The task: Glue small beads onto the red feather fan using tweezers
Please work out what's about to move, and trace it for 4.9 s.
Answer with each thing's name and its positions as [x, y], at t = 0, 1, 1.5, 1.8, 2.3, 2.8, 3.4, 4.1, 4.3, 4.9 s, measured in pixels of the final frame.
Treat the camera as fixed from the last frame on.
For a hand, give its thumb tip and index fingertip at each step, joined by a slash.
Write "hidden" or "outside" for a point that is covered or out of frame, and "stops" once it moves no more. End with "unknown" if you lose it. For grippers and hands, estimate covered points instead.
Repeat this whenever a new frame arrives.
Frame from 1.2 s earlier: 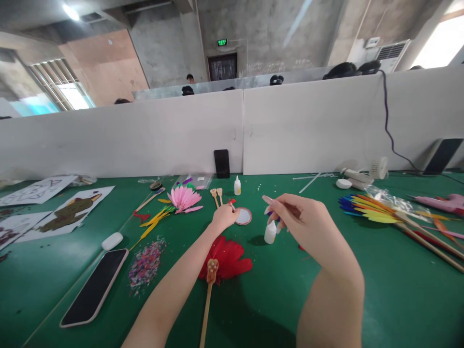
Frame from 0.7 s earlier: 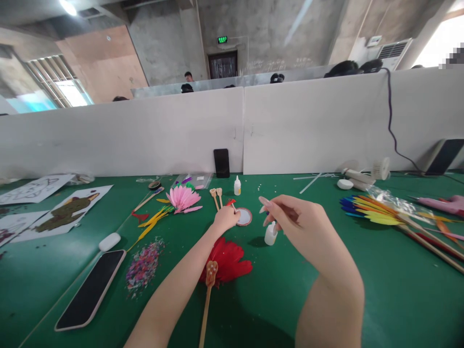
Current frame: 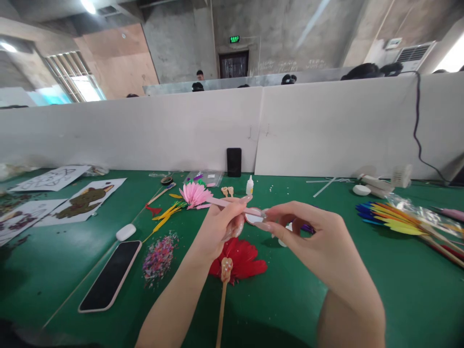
pink tweezers: [233, 206] [230, 208] [220, 223] [225, 243] [237, 259] [238, 262] [228, 269] [238, 234] [236, 234] [231, 271]
left hand: [246, 201]/[234, 227] [244, 199]/[233, 226] [236, 216]/[239, 235] [246, 239]/[244, 251] [259, 249]/[255, 243] [257, 248]/[256, 246] [249, 250]/[249, 258] [245, 225]/[250, 260] [241, 219]/[242, 262] [251, 250]/[252, 266]
right hand: [265, 222]/[264, 222] [260, 222]/[260, 227] [271, 213]/[260, 235] [272, 212]/[268, 241] [272, 213]/[270, 244] [275, 216]/[270, 240] [276, 226]/[268, 246] [272, 224]/[280, 274] [275, 224]/[279, 274] [274, 221]/[282, 264]

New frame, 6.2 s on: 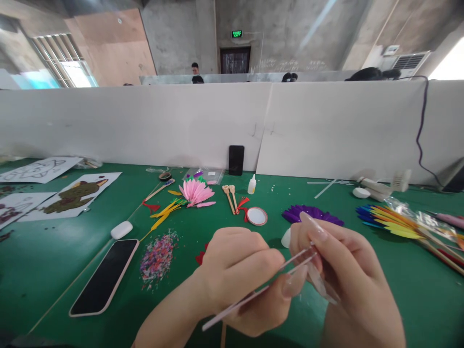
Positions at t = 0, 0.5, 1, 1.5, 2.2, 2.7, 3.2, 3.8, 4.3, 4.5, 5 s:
pink tweezers: [260, 289] [265, 294] [259, 279] [256, 272] [257, 240] [269, 234] [268, 233] [251, 236] [256, 226] [252, 223] [250, 220]
left hand: [281, 263]/[282, 283] [287, 273]/[283, 275] [286, 271]/[287, 288] [292, 261]/[287, 290] [274, 228]/[274, 274] [273, 216]/[270, 258] [271, 216]/[268, 255] [258, 223]/[267, 271] [266, 218]/[270, 256] [266, 214]/[267, 251] [260, 208]/[270, 243]
right hand: [307, 227]/[313, 278] [307, 232]/[318, 282] [304, 232]/[329, 290] [307, 234]/[325, 291] [303, 234]/[299, 273] [316, 236]/[308, 277] [313, 229]/[305, 275] [319, 225]/[313, 268] [302, 219]/[292, 241] [299, 217]/[295, 245] [300, 210]/[296, 237]

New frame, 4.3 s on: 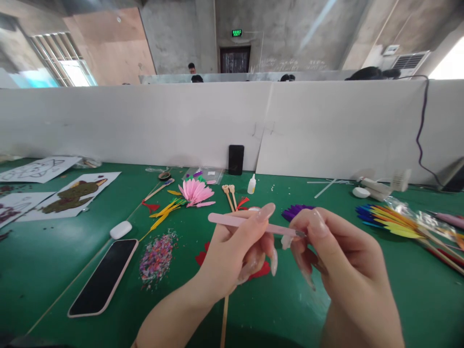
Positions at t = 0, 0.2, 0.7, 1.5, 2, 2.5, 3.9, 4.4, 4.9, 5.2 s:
pink tweezers: [256, 226] [253, 223] [250, 220] [243, 223] [265, 254] [264, 268] [256, 258] [250, 249] [246, 250] [247, 256]
left hand: [266, 218]/[270, 256] [267, 214]/[267, 251] [261, 207]/[270, 243] [266, 214]/[271, 237] [296, 258]/[285, 249] [293, 262]/[283, 260] [283, 250]/[273, 249] [276, 247]/[276, 232] [272, 251]/[274, 234] [269, 250]/[274, 239]
right hand: [303, 219]/[292, 241] [300, 217]/[295, 245] [301, 210]/[296, 237] [298, 206]/[290, 222] [311, 211]/[310, 255] [307, 218]/[312, 271] [287, 220]/[294, 242] [282, 215]/[289, 239] [283, 215]/[288, 244] [284, 219]/[285, 247]

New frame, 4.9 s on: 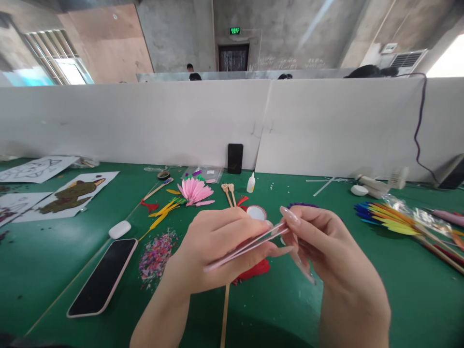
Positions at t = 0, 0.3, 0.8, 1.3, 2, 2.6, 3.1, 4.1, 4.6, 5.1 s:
pink tweezers: [246, 248] [247, 255] [246, 257] [247, 257] [248, 249] [243, 242] [234, 242] [246, 254] stops
small pearl bead: hidden hidden hidden hidden hidden [267, 247] [254, 244] hidden hidden hidden
left hand: [271, 250]/[274, 232] [269, 249]/[274, 237] [271, 251]/[274, 240] [275, 253]/[277, 242] [282, 252]/[278, 255] [253, 238]/[255, 252] [243, 236]/[243, 249] [256, 252]/[259, 261] [257, 254]/[262, 260] [257, 255]/[258, 267]
right hand: [283, 213]/[288, 242] [283, 217]/[284, 245] [289, 215]/[287, 243] [286, 220]/[294, 251] [312, 220]/[296, 249] [285, 277]/[291, 283] [281, 274]/[284, 284] [273, 275]/[270, 262] [272, 269]/[267, 268] [270, 269]/[266, 269]

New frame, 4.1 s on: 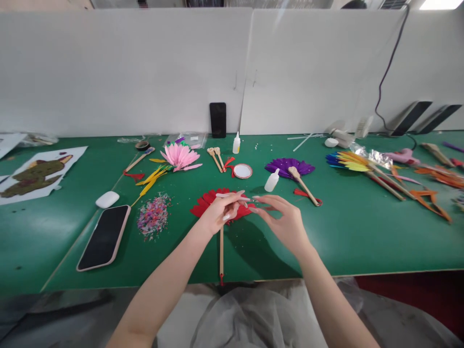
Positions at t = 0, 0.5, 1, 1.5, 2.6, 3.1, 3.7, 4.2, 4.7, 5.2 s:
pink tweezers: [233, 197] [234, 198] [234, 198] [232, 195] [207, 188] [220, 214] stops
white glue bottle: [272, 181] [272, 181] [272, 181] [272, 181] [253, 199] [254, 209] [257, 209] [260, 207] [262, 207] [265, 208]
small pearl bead: hidden hidden hidden hidden [231, 181] [241, 190] stops
left hand: [242, 194]/[245, 201] [243, 195]/[248, 200] [244, 196]/[244, 205] [241, 192]/[243, 199] [213, 182]/[217, 194] [229, 204]/[230, 204] stops
right hand: [257, 208]/[254, 201] [256, 204]/[252, 205] [254, 205]/[252, 205] [258, 203]/[259, 197] [251, 202]/[246, 208] [257, 208]/[244, 220] [256, 213]/[246, 220] [253, 214]/[247, 206] [251, 215]/[251, 200] [253, 215]/[253, 202]

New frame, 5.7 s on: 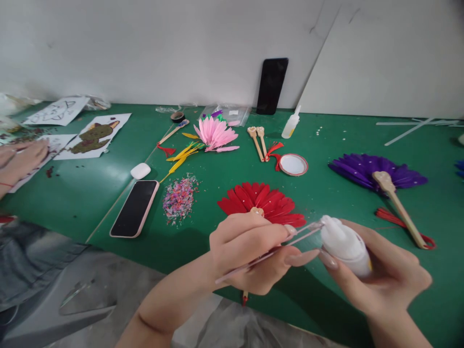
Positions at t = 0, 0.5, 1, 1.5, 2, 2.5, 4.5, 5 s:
pink tweezers: [268, 254] [263, 244] [252, 213] [264, 229] [262, 225] [263, 225] [276, 209] [278, 212]
white glue bottle: [346, 246] [345, 248] [349, 246] [350, 245] [358, 237] [363, 232] [342, 188] [362, 201]
small pearl bead: [322, 223] [316, 215] [304, 202] [323, 220] [318, 218] [320, 220] hidden hidden
left hand: [275, 249]/[288, 239] [291, 231]/[288, 243] [264, 206]/[274, 228] [294, 224]/[290, 250] [297, 220]/[291, 242] [299, 221]/[290, 242] [296, 213]/[281, 229] [290, 214]/[277, 230]
right hand: [316, 250]/[322, 227] [314, 248]/[325, 229] [318, 244]/[327, 230] [318, 241]/[331, 229] [334, 233]/[349, 213] [340, 225]/[367, 207] [323, 191]/[344, 175] [362, 214]/[400, 202]

